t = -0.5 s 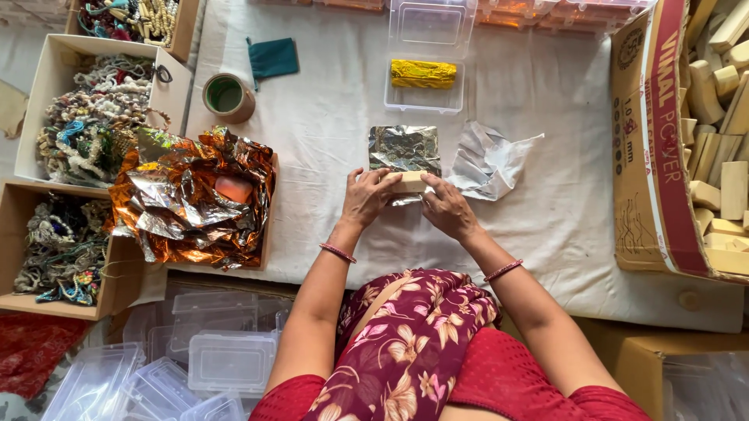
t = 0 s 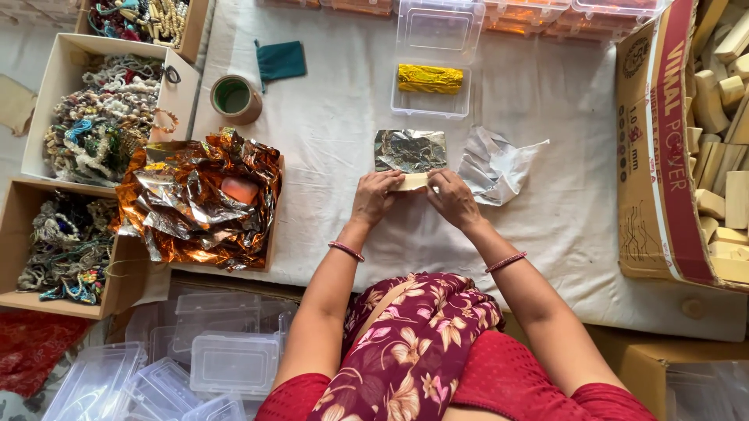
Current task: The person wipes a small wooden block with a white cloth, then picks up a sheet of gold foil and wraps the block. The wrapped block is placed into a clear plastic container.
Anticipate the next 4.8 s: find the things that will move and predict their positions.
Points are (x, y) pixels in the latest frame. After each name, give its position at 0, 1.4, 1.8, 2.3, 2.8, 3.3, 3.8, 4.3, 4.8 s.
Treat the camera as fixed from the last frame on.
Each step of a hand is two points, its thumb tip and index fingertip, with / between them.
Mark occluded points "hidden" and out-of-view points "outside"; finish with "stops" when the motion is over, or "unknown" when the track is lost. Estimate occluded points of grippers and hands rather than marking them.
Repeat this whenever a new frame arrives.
left hand: (393, 194)/(402, 174) (411, 193)/(405, 180) (410, 182)/(409, 180) (413, 181)/(409, 178) (411, 175)/(408, 175) (414, 159)/(409, 159) (405, 175)/(406, 166) (404, 173)/(407, 163) (414, 181)/(407, 157)
right hand: (428, 190)/(431, 184) (430, 190)/(435, 190) (430, 184)/(437, 188) (430, 179)/(438, 183) (426, 177)/(430, 171) (422, 176)/(419, 165) (426, 174)/(424, 162) (434, 152)/(436, 146) (423, 174)/(416, 159)

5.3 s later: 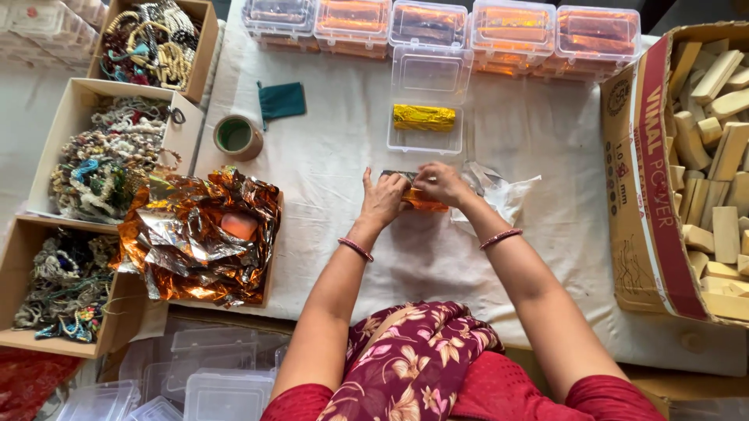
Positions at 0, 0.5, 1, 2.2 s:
orange-gold foil sheet with silver backing: (418, 193) (419, 194) (412, 195) (429, 154)
left hand: (407, 204)/(406, 183) (408, 205)/(407, 183) (393, 184)/(402, 152) (410, 166)/(412, 147)
right hand: (416, 194)/(413, 184) (420, 182)/(419, 176) (419, 197)/(418, 189) (431, 167)/(429, 150)

